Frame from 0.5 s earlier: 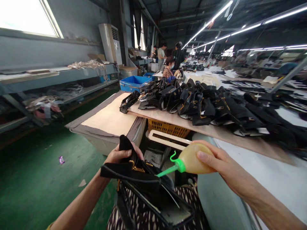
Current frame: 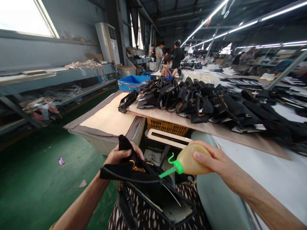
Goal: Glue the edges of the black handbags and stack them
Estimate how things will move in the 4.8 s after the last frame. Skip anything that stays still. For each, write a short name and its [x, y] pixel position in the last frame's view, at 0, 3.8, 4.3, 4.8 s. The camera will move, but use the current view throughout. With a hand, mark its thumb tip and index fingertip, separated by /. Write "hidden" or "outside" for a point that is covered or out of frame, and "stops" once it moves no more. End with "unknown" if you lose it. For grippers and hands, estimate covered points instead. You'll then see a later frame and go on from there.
black handbag with gold hardware: [146, 188] [113, 124] hidden hidden
left hand: [132, 152]/[135, 157] [120, 104]/[120, 106] unknown

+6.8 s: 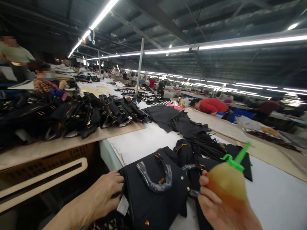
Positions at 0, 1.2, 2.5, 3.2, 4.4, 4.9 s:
glue squeeze bottle with green nozzle: [227, 184] [168, 122] [214, 137] [194, 145] [198, 126] hidden
black handbag with gold hardware: [153, 188] [143, 197] hidden [152, 180] [145, 172] [140, 169]
left hand: [121, 193]/[117, 202] [139, 179]/[138, 164] unknown
right hand: [229, 184]/[208, 172] [175, 121]/[162, 120] [222, 138]/[210, 133] [205, 146]/[188, 143] [206, 126]/[190, 124] unknown

